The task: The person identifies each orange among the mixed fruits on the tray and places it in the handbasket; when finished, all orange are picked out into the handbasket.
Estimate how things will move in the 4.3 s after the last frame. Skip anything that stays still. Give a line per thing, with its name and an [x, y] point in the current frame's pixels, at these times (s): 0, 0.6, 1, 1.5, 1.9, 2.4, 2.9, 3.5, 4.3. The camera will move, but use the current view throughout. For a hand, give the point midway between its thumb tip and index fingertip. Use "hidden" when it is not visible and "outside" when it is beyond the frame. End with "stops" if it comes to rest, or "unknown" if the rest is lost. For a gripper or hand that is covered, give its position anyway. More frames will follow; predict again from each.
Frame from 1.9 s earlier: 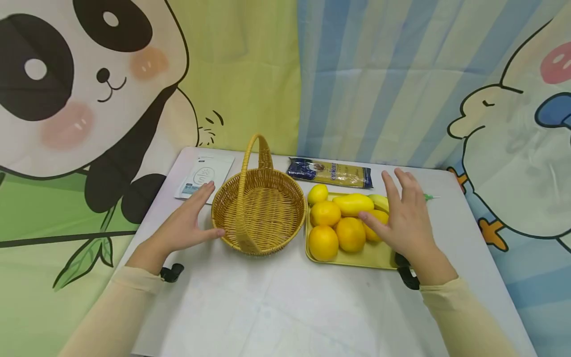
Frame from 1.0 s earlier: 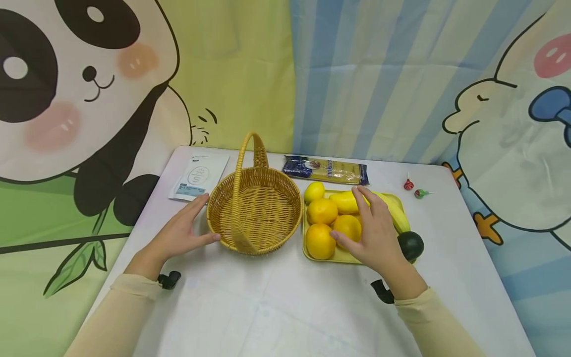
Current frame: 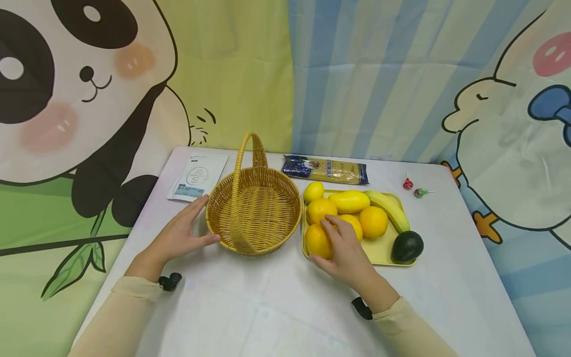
orange: [319, 241] [319, 241] [319, 241] [318, 242] [320, 242] [324, 240] [327, 236] [327, 227] [325, 220]
right hand: [313, 240] [314, 242] [313, 243] [313, 244] [315, 244] [319, 241] [323, 237] [324, 227] [321, 219]

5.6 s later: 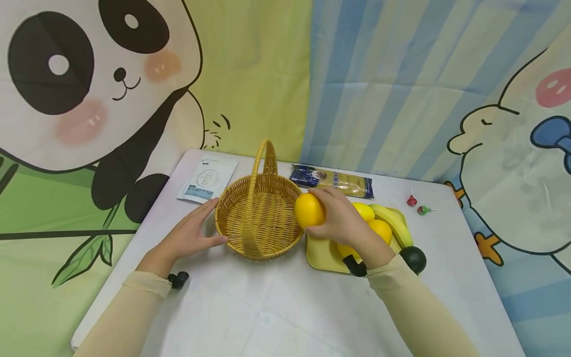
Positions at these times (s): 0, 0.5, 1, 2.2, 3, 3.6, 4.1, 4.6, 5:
orange: [310, 211] [302, 205] [289, 200] [268, 200] [253, 203] [246, 207] [242, 208] stops
right hand: [304, 210] [296, 204] [283, 200] [262, 200] [250, 208] [247, 210] [237, 208] stops

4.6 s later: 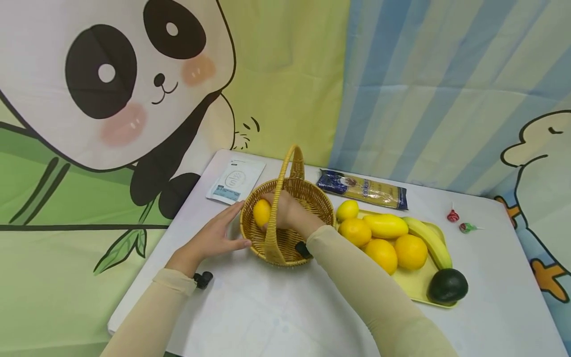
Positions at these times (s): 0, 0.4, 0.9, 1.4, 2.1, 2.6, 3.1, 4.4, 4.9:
right hand: [260, 212] [259, 212] [258, 212] [258, 211] [257, 203] [267, 199] [282, 202] [341, 203] [363, 215]

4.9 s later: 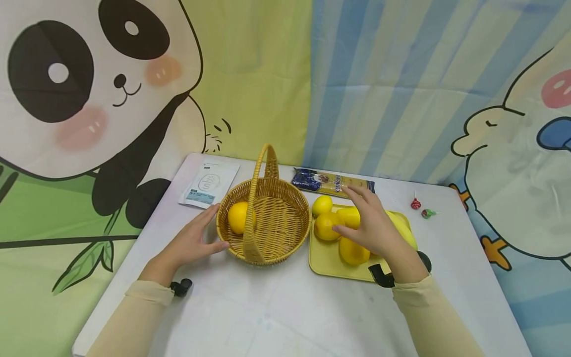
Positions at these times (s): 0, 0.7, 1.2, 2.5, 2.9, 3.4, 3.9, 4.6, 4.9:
right hand: [336, 208] [344, 229] [345, 239] unknown

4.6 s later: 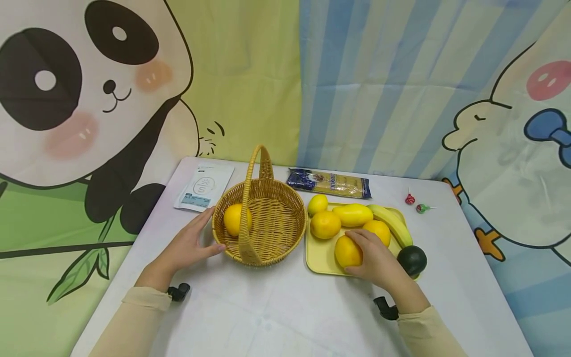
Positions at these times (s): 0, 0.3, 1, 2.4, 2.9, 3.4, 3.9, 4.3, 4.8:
orange: [350, 252] [350, 250] [351, 243] [342, 224] [335, 217] [325, 212] [314, 205] [307, 201] [297, 197]
right hand: [343, 252] [344, 250] [346, 242] [336, 223] [329, 215] [320, 211] [308, 205] [300, 201] [291, 197]

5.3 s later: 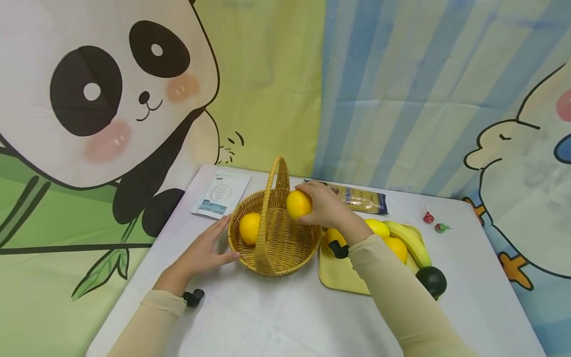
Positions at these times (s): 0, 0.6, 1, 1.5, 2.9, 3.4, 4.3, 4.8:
orange: [300, 204] [290, 207] [282, 207] [275, 208] [271, 211] [270, 212] [275, 212] [275, 212]
right hand: [293, 205] [284, 205] [277, 206] [272, 207] [266, 211] [267, 211] [266, 203] [271, 196]

